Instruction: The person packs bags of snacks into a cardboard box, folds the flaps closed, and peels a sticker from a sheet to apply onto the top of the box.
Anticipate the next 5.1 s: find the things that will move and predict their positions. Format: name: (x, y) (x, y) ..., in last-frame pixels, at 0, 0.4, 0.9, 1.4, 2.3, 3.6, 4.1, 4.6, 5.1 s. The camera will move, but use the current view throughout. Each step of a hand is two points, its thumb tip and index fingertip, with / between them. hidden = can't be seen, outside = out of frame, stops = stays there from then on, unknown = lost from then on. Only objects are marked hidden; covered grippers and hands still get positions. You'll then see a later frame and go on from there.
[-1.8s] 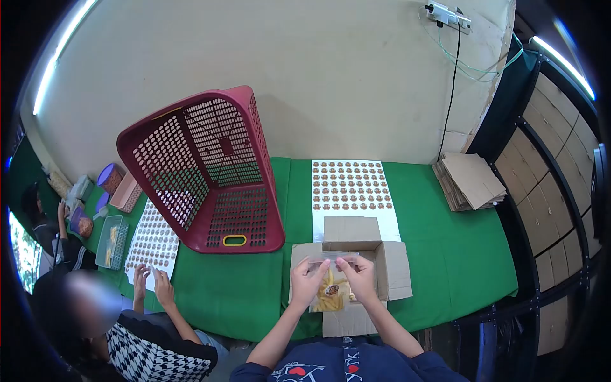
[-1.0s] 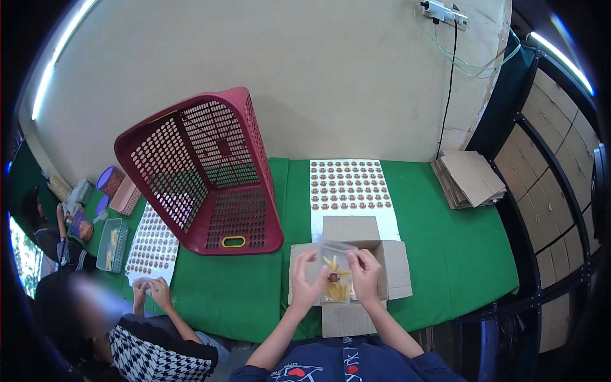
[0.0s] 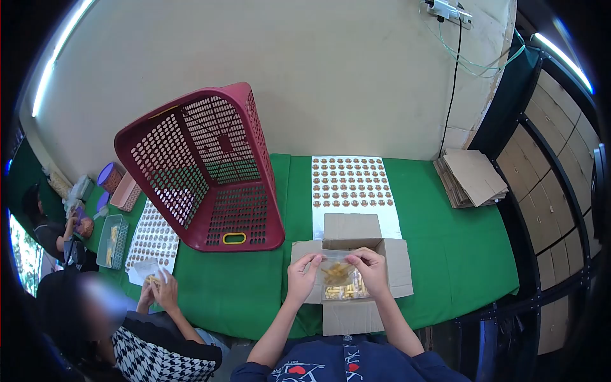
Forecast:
clear zip bag of yellow snack sticks: hidden hidden hidden (213, 237) (211, 231) (307, 242) (317, 256) (354, 269) (349, 280)
left hand: (318, 257)/(323, 259) (342, 270)/(330, 252) (326, 265)/(334, 267) (328, 276)/(322, 270) (225, 256)/(208, 246) (291, 274)/(291, 265) (299, 281)/(299, 271) (337, 300)/(336, 281) (341, 273)/(339, 272)
right hand: (349, 258)/(348, 259) (355, 252)/(352, 252) (347, 274)/(346, 283) (346, 282)/(348, 286) (347, 277)/(361, 280) (355, 282)/(353, 266) (356, 281)/(356, 266) (347, 271)/(346, 262) (344, 280)/(340, 277)

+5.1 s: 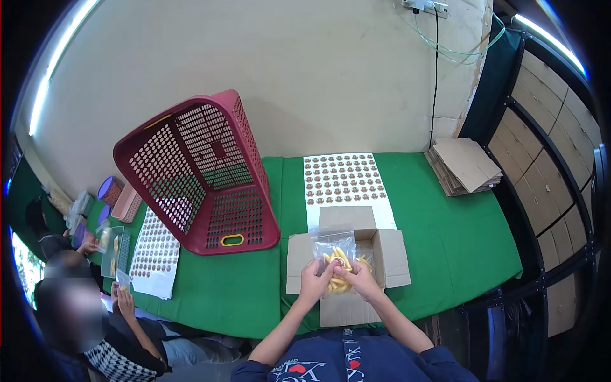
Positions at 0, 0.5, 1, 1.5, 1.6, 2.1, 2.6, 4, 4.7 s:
clear zip bag of yellow snack sticks: (335, 262) (337, 258) (338, 260) (337, 257) (338, 255) (336, 256) (335, 260) (332, 254) (335, 277)
right hand: (337, 268)/(333, 267) (340, 269)/(334, 265) (343, 261)/(341, 266) (340, 260)/(338, 261) (340, 257)/(339, 261) (344, 255)/(341, 261) (342, 262)/(338, 265) (336, 268)/(336, 262) (340, 258)/(337, 255)

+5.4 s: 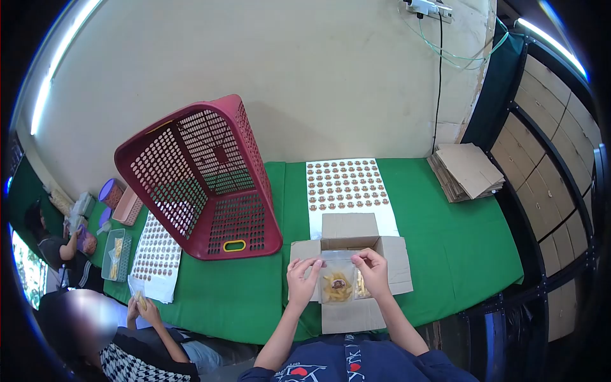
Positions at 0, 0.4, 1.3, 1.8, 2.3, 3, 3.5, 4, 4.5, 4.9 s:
clear zip bag of yellow snack sticks: (338, 279) (343, 271) (339, 284) (337, 278) (338, 277) (334, 273) (342, 260) (338, 257) (358, 265) (350, 272)
left hand: (320, 263)/(322, 264) (320, 262)/(318, 253) (329, 263)/(328, 260) (323, 265)/(318, 262) (318, 268)/(315, 265) (326, 267)/(324, 252) (332, 277)/(334, 282) (331, 275)/(336, 284) (345, 290)/(337, 275) (341, 287)/(338, 270)
right hand: (354, 258)/(354, 260) (359, 255)/(358, 256) (337, 265)/(337, 263) (350, 260)/(348, 260) (355, 258)/(351, 259) (340, 265)/(343, 253) (352, 266)/(349, 278) (347, 279)/(347, 290) (362, 267)/(361, 266) (352, 272)/(363, 263)

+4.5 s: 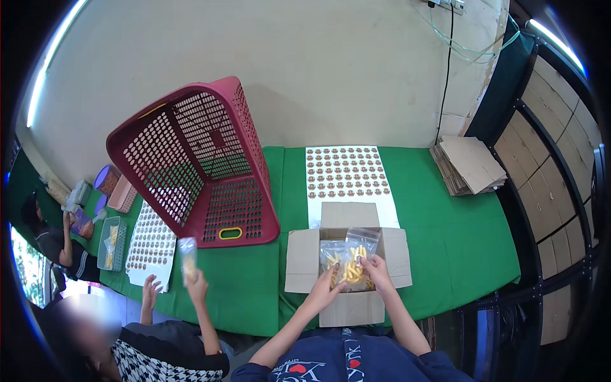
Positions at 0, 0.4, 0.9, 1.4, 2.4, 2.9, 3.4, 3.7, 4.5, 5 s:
clear zip bag of yellow snack sticks: (358, 258) (349, 264) (347, 266) (344, 264) (344, 264) hidden hidden hidden hidden hidden
clear zip bag of yellow snack sticks: hidden (229, 220) (229, 220) (229, 220) (277, 234) (351, 245) (337, 262) stops
left hand: (344, 283)/(336, 267) (339, 279)/(336, 261) (341, 281)/(336, 263) (248, 240)/(241, 231) (273, 256)/(269, 253) (327, 272)/(323, 261) (332, 266)/(330, 268) (330, 261)/(328, 266) (330, 262)/(331, 261) (334, 260)/(334, 257)
right hand: (361, 259)/(360, 258) (351, 263)/(363, 254) (349, 273)/(351, 258) (366, 257)/(367, 248) (335, 268)/(332, 262) (349, 254)/(347, 248) (338, 269)/(334, 261) (340, 269)/(334, 262) (344, 259)/(339, 257) (341, 258)/(338, 258)

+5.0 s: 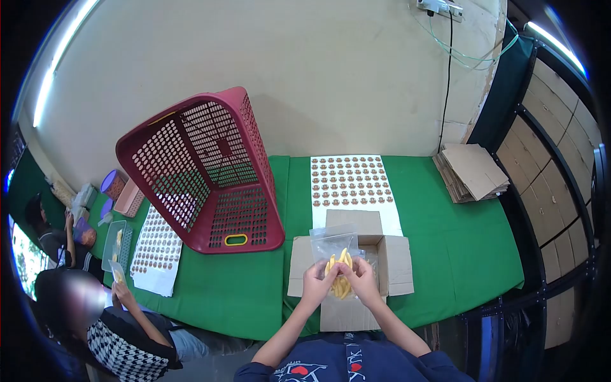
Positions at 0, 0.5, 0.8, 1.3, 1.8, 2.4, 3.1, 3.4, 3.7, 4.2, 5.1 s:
clear zip bag of yellow snack sticks: (337, 264) (339, 263) (343, 259) (343, 260) (340, 261) (338, 260) (339, 262) (339, 265) (335, 264) (337, 267) (339, 280)
left hand: (337, 265)/(337, 262) (335, 265)/(337, 266) (334, 265)/(336, 263) (337, 265)/(337, 263) (337, 269)/(336, 267) (333, 265)/(334, 265) (339, 269)/(338, 265) (334, 265)/(337, 266) (330, 265)/(332, 266) (328, 264)/(330, 264) (325, 257)/(325, 259)

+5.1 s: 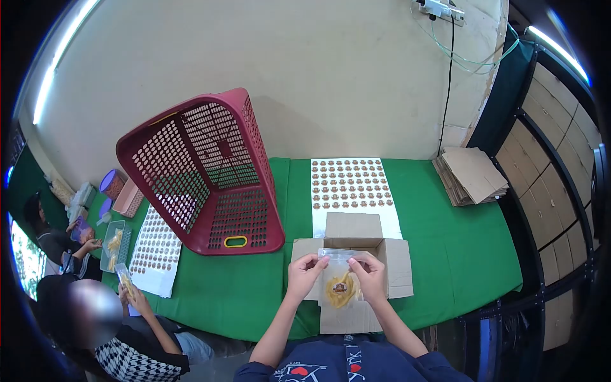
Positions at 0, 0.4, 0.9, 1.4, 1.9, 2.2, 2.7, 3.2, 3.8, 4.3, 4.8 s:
clear zip bag of yellow snack sticks: (340, 283) (343, 279) (350, 265) (340, 282) (340, 272) (338, 273) (345, 265) (331, 266) (342, 263) (338, 258) (351, 264)
left hand: (326, 260)/(326, 262) (323, 258)/(326, 259) (348, 274)/(343, 257) (337, 266)/(338, 265) (327, 263)/(326, 262) (322, 260)/(325, 260) (352, 279)/(338, 259) (321, 266)/(329, 264) (335, 278)/(338, 288) (338, 282)/(340, 288) (348, 291)/(348, 292)
right hand: (351, 261)/(349, 263) (359, 260)/(357, 262) (352, 263)/(349, 262) (345, 266)/(345, 260) (355, 261)/(354, 259) (358, 260)/(356, 258) (350, 265)/(349, 258) (351, 282)/(350, 292) (351, 280)/(348, 289) (350, 283)/(346, 286) (359, 276)/(357, 272)

